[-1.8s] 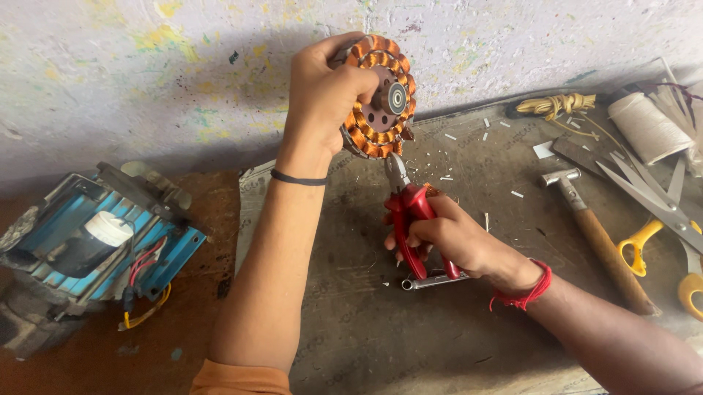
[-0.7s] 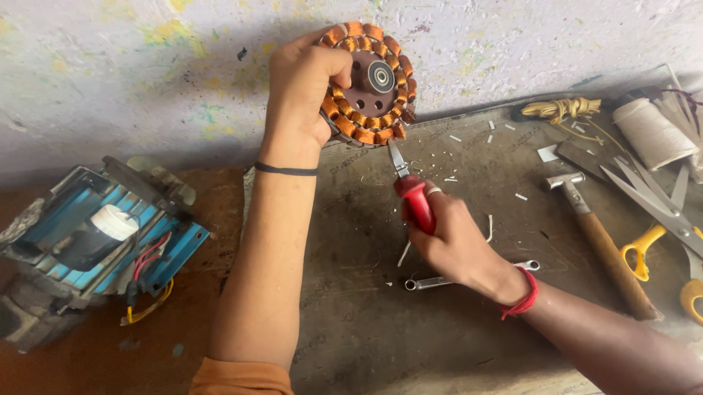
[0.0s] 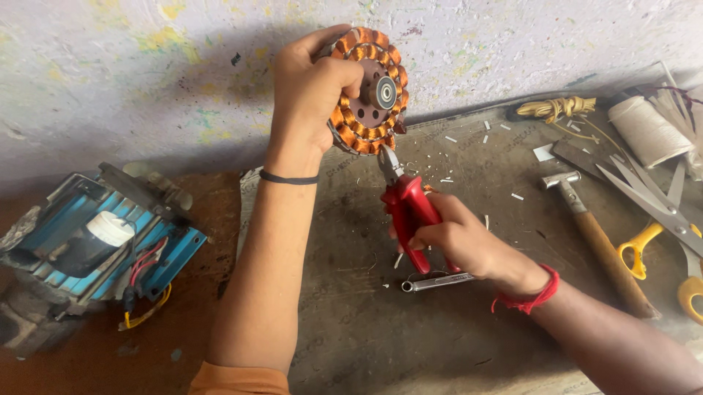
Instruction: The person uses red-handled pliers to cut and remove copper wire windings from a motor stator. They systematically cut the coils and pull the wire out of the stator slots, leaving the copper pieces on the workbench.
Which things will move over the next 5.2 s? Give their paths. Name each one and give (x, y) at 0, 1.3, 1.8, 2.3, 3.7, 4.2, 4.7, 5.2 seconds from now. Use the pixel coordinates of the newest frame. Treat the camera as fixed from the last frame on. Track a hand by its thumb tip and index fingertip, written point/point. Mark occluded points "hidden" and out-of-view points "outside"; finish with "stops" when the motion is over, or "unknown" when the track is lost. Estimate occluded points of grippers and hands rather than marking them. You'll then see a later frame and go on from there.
motor stator with copper windings: (368, 92) (365, 95) (373, 96) (377, 100) (381, 97) (369, 80) (372, 76) (390, 79)
red-handled cutting pliers: (409, 204) (408, 201) (412, 203) (410, 209) (415, 201) (418, 192) (421, 195) (425, 199)
left hand: (352, 80)/(355, 31) (346, 77)/(348, 39) (359, 81)/(365, 34) (361, 84)/(368, 41) (360, 78)/(367, 33) (337, 68)/(347, 19) (344, 69)/(351, 9) (364, 76)/(377, 5)
right hand: (417, 239)/(394, 218) (415, 229)/(416, 221) (414, 229)/(393, 218) (387, 234)/(398, 231) (388, 226)/(410, 227) (427, 218)/(426, 195) (434, 232)/(419, 227) (436, 236)/(429, 237)

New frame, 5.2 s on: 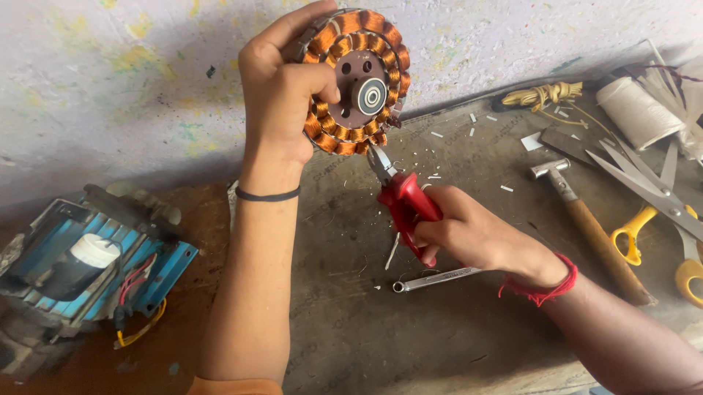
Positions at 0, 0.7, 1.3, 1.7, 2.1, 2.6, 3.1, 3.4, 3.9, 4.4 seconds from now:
motor stator with copper windings: (355, 83) (357, 83) (349, 83) (352, 84) (343, 80) (343, 80) (365, 89) (373, 89) (354, 76) (332, 67)
red-handled cutting pliers: (404, 200) (402, 198) (400, 194) (401, 194) (397, 203) (403, 197) (406, 196) (409, 199) (420, 176) (409, 188)
left hand: (328, 82)/(333, 10) (326, 89)/(337, 14) (311, 81)/(324, 17) (317, 82)/(328, 18) (304, 78)/(320, 22) (307, 79)/(315, 13) (339, 89)/(345, 16) (350, 88)/(357, 16) (309, 74)/(320, 11) (288, 71)/outside
right hand: (418, 236)/(412, 237) (412, 237)/(410, 242) (406, 225)/(407, 209) (381, 215)/(389, 213) (411, 217)/(401, 187) (417, 229)/(423, 237) (417, 223)/(416, 221) (390, 216)/(405, 225) (417, 190)/(420, 154) (421, 222)/(406, 214)

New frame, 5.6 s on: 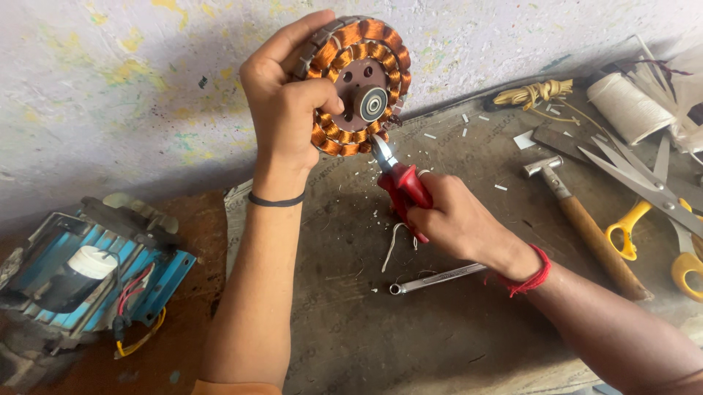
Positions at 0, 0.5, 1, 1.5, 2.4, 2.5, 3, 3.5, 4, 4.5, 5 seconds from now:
motor stator with copper windings: (357, 87) (341, 102) (338, 117) (345, 116) (339, 105) (336, 103) (346, 104) (341, 108) (342, 117) (347, 127) (317, 126)
red-handled cutting pliers: (404, 187) (400, 185) (439, 135) (426, 144) (417, 171) (418, 169) (419, 164) (412, 152) (463, 127) (437, 145) (437, 149)
left hand: (330, 95)/(329, 17) (305, 86)/(308, 73) (310, 99)/(316, 87) (316, 96)/(314, 87) (305, 95)/(300, 85) (302, 95)/(297, 84) (321, 98)/(316, 76) (308, 103)/(307, 100) (313, 99)/(324, 89) (318, 107)/(316, 101) (286, 96)/(294, 100)
right hand: (414, 213)/(405, 212) (414, 215)/(375, 185) (445, 172)/(422, 141) (432, 160)/(424, 122) (424, 198)/(415, 150) (425, 196)/(419, 145) (424, 189)/(425, 144) (419, 157)/(423, 134) (449, 158)/(438, 120) (427, 167)/(412, 143) (429, 180)/(409, 147)

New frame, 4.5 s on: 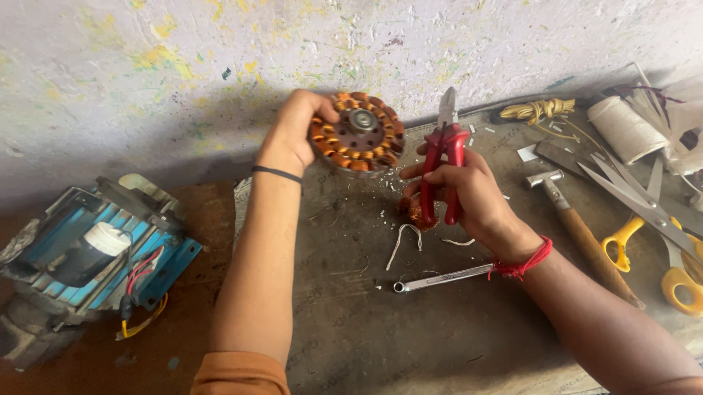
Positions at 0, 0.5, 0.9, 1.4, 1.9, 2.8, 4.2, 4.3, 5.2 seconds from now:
motor stator with copper windings: (358, 133) (329, 130) (327, 135) (340, 130) (342, 127) (349, 131) (363, 136) (367, 139) (358, 132)
red-handled cutting pliers: (445, 154) (445, 157) (435, 172) (397, 226) (390, 223) (395, 219) (411, 214) (411, 212) (417, 203)
left hand: (332, 112)/(330, 106) (301, 100)/(308, 104) (318, 105)/(325, 109) (332, 101)/(331, 104) (331, 101)/(332, 99) (342, 100)/(342, 101) (353, 109)/(358, 112) (358, 112)/(360, 113) (341, 107)/(348, 106)
right hand: (435, 174)/(421, 150) (437, 186)/(418, 154) (440, 197)/(413, 175) (417, 262)/(371, 228) (407, 244)/(371, 225) (413, 242)/(378, 225) (434, 240)/(389, 223) (433, 235)/(390, 222) (437, 228)/(404, 209)

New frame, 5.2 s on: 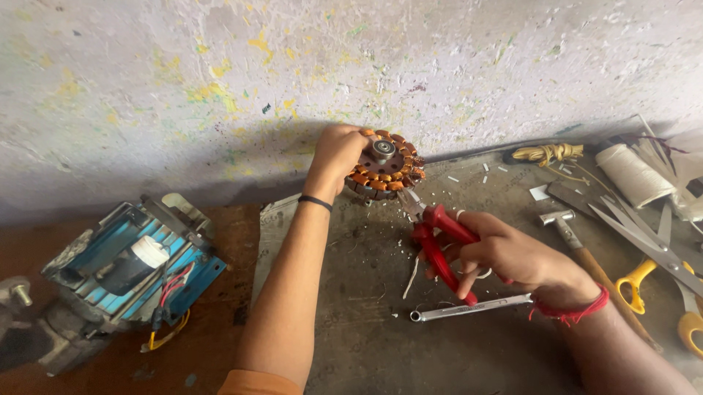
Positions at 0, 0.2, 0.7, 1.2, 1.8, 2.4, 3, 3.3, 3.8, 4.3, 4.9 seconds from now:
motor stator with copper windings: (382, 163) (385, 163) (392, 166) (390, 165) (386, 165) (385, 163) (392, 165) (391, 164) (397, 164) (397, 167) (382, 157)
red-handled cutting pliers: (439, 234) (442, 231) (458, 221) (449, 237) (436, 236) (448, 243) (451, 236) (452, 229) (459, 230) (446, 241) (444, 229)
left hand: (368, 140)/(374, 139) (370, 139)/(375, 144) (381, 139)/(377, 145) (380, 141)/(381, 146) (371, 139)/(377, 141) (371, 140)/(377, 141) (377, 140)/(378, 151) (375, 138)/(375, 150) (380, 137)/(374, 155) (379, 138)/(377, 155) (359, 137)/(368, 137)
right hand: (459, 258)/(426, 238) (460, 252)/(424, 230) (478, 228)/(456, 228) (451, 239)/(439, 249) (418, 261)/(443, 265) (459, 264)/(443, 267) (454, 247)/(449, 247) (451, 233)/(442, 245) (455, 232)/(453, 246) (412, 253)/(433, 260) (453, 254)/(447, 251)

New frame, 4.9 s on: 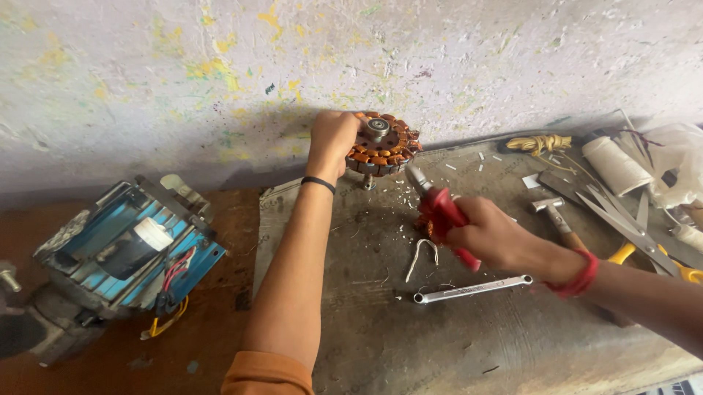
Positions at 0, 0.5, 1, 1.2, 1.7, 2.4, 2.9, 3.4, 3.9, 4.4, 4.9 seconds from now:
motor stator with copper windings: (379, 143) (388, 147) (393, 151) (395, 152) (383, 141) (397, 153) stops
red-handled cutting pliers: (442, 212) (449, 215) (450, 201) (448, 199) (435, 187) (454, 220) stops
left hand: (357, 122)/(365, 122) (372, 122)/(376, 131) (379, 126)/(374, 139) (383, 124)/(374, 139) (366, 120)/(372, 121) (386, 127)/(382, 135) stops
right hand: (450, 236)/(444, 233) (461, 229)/(449, 225) (450, 196)/(452, 176) (441, 188)/(439, 181) (436, 167)/(442, 155) (465, 239)/(447, 231) (423, 238)/(438, 246) (461, 243)/(443, 255) (463, 244)/(446, 252) (457, 239)/(449, 253) (418, 237)/(453, 254)

